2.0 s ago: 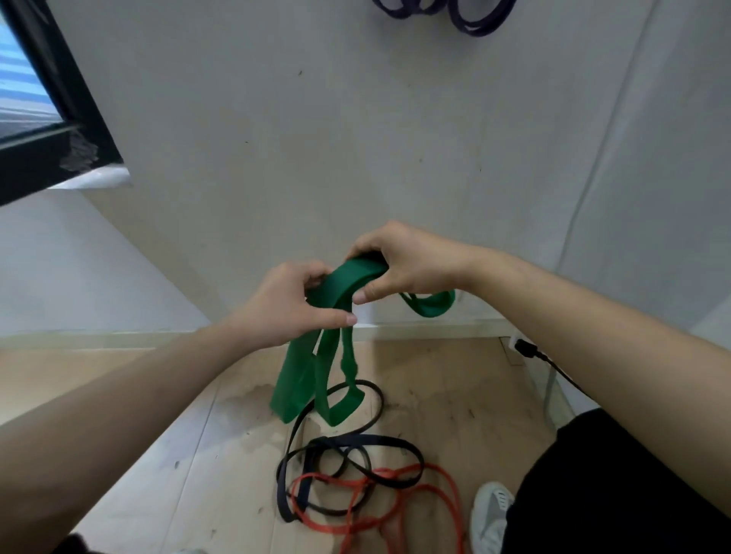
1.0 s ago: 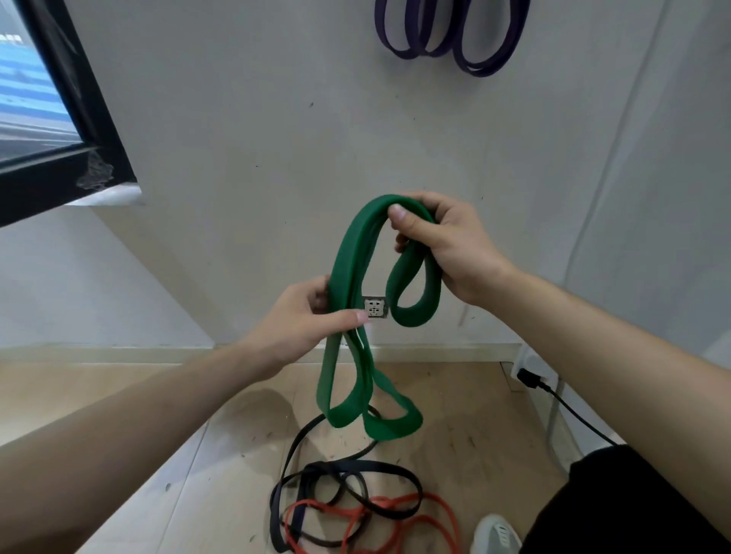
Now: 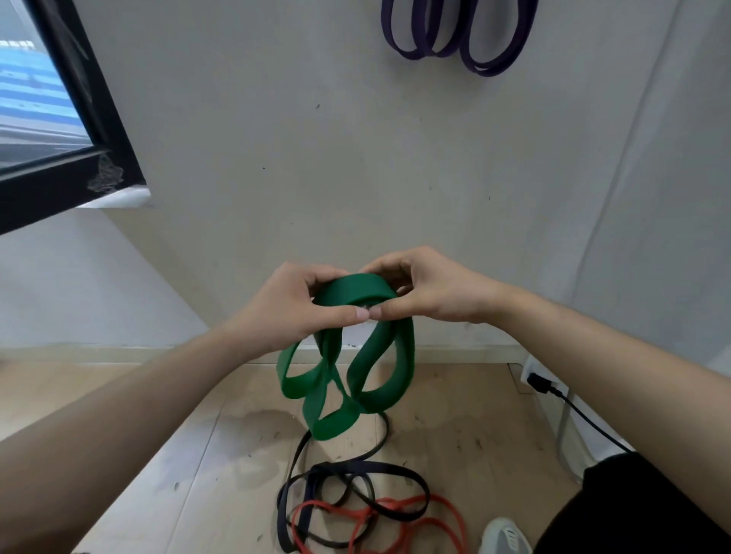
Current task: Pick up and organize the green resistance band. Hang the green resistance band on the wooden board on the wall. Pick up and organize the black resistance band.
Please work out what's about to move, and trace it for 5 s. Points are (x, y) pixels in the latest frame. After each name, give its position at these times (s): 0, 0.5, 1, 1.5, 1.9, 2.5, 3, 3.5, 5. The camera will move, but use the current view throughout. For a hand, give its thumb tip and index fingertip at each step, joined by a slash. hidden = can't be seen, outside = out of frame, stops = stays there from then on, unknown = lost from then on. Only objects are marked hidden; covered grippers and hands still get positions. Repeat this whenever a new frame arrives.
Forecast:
green resistance band: (356, 289) (357, 286) (361, 197) outside outside outside outside (516, 81) (516, 81)
left hand: (367, 312)/(368, 292) (350, 312)/(350, 291) (360, 266)/(346, 225) outside outside outside outside (499, 94)/(505, 74) (308, 538)/(311, 518)
right hand: (371, 311)/(358, 288) (366, 306)/(358, 289) (381, 224)/(383, 205) (416, 37)/outside outside outside outside (537, 111)/(524, 103) (393, 478)/(396, 470)

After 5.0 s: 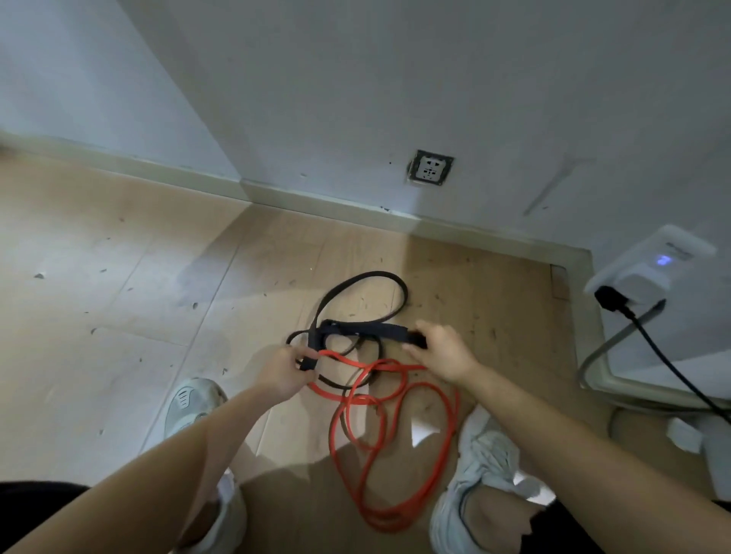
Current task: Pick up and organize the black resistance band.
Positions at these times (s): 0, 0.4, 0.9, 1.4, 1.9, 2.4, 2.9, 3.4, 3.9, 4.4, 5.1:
black resistance band: (356, 329) (348, 295) (312, 289) (340, 257) (417, 220) (412, 154) (293, 77) (305, 85) (386, 131) (418, 178) (488, 173)
left hand: (313, 376)/(318, 360) (263, 278)/(276, 267) (277, 146)/(286, 136) (396, 122)/(403, 100) (424, 69)/(415, 57) outside outside outside (287, 251)/(277, 226) (297, 256)/(298, 234) (437, 206)/(445, 185)
right hand: (405, 348)/(410, 341) (425, 214)/(427, 205) outside (429, 36)/(430, 35) (517, 40)/(517, 32) (424, 170)/(411, 146) (324, 217)/(331, 188) (355, 219)/(357, 222) (538, 22)/(509, 23) (518, 33)/(512, 13) outside

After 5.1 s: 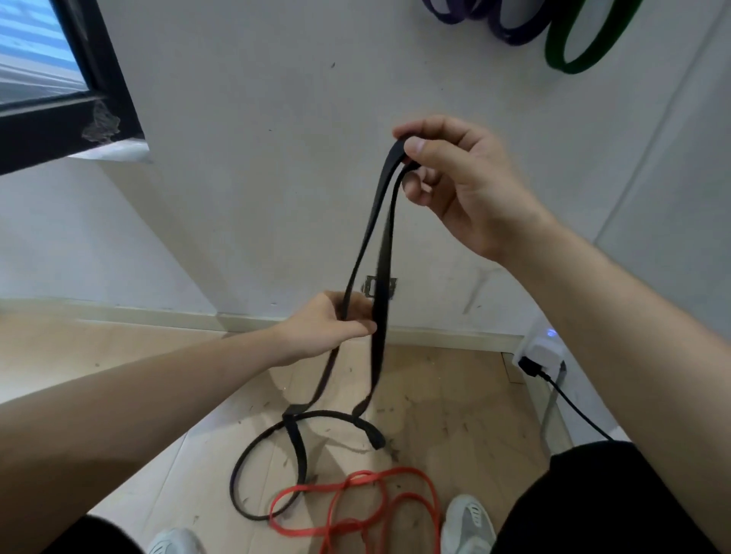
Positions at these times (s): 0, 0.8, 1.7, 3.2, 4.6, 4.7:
black resistance band: (371, 331) (334, 283) (300, 300) (321, 187) (358, 204) (363, 213)
left hand: (376, 328)/(380, 311) (358, 285)/(359, 279) (344, 265)/(350, 255) (316, 190)/(317, 206) (354, 214)/(363, 206) (363, 226)/(371, 217)
right hand: (407, 150)/(399, 138) (491, 229)/(479, 224) (355, 259)/(353, 259) (382, 315)/(382, 311) (371, 270)/(370, 263) (361, 260)/(356, 248)

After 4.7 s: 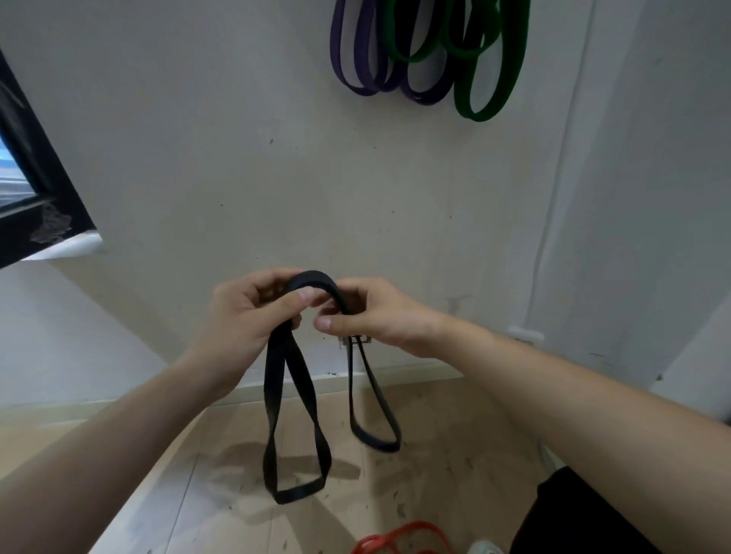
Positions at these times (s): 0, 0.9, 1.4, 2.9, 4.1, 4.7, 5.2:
black resistance band: (311, 279) (343, 237) (326, 269) (355, 266) (328, 299) (342, 298) (345, 249)
left hand: (310, 293)/(318, 282) (291, 320)/(290, 299) (275, 295)/(277, 268) (296, 335)/(301, 313) (323, 333)/(336, 316) (320, 326)/(320, 306) (322, 341)/(324, 333)
right hand: (317, 323)/(312, 310) (388, 230)/(384, 234) (377, 316)/(380, 313) (364, 266)/(376, 279) (338, 339)/(334, 327) (333, 315)/(332, 309) (356, 245)/(357, 254)

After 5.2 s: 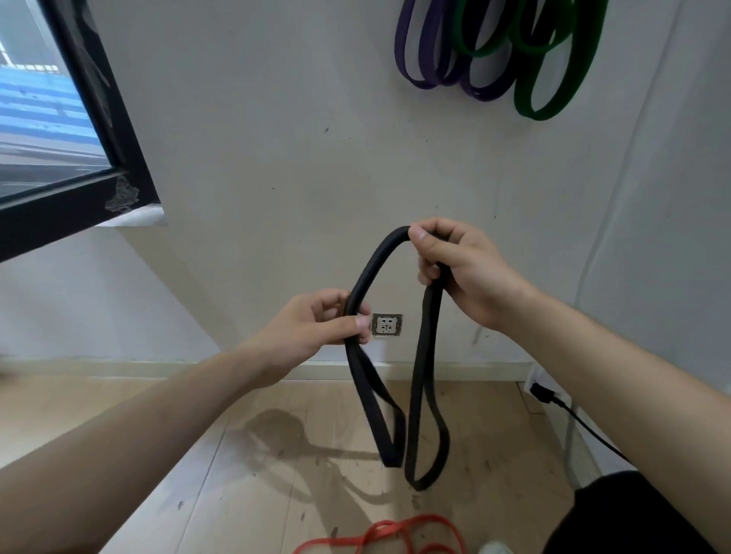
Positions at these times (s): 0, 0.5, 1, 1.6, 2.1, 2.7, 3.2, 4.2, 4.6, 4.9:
black resistance band: (397, 236) (368, 262) (378, 266) (450, 263) (428, 322) (401, 306) (430, 308) (440, 322) (433, 309) (431, 314)
left hand: (367, 323)/(369, 316) (343, 273)/(360, 279) (377, 295)/(375, 293) (349, 278)/(358, 252) (339, 264)/(356, 254) (360, 288)/(362, 279) (336, 273)/(348, 253) (304, 307)/(327, 297) (302, 299)/(300, 287) (305, 316)/(307, 290)
right hand: (408, 234)/(409, 242) (395, 308)/(389, 299) (383, 256)/(373, 266) (431, 221)/(421, 230) (411, 309)/(397, 311) (373, 259)/(365, 258) (399, 284)/(391, 285) (417, 246)/(415, 255) (399, 272)/(396, 274) (397, 280)/(394, 278)

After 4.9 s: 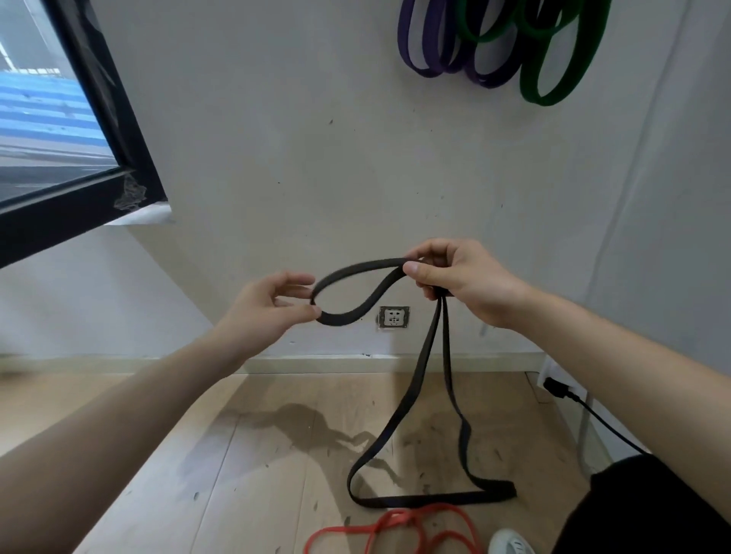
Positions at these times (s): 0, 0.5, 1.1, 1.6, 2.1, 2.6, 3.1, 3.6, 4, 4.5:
black resistance band: (441, 303) (406, 345) (361, 344) (370, 290) (359, 286) (361, 303) (340, 285) (353, 262) (365, 258) (363, 257)
left hand: (316, 307)/(316, 282) (374, 323)/(371, 323) (295, 235)/(302, 248) (272, 344)/(256, 348) (352, 326)/(350, 323) (340, 272)/(335, 279) (278, 271)/(280, 299) (308, 330)/(312, 324) (364, 292)/(362, 275) (356, 268)/(362, 260)
right hand: (406, 270)/(403, 267) (376, 321)/(369, 299) (359, 370)/(360, 364) (382, 307)/(376, 297) (362, 297)/(353, 281) (364, 364)/(367, 360) (387, 314)/(385, 299) (378, 268)/(371, 250) (372, 266)/(366, 248) (386, 302)/(382, 292)

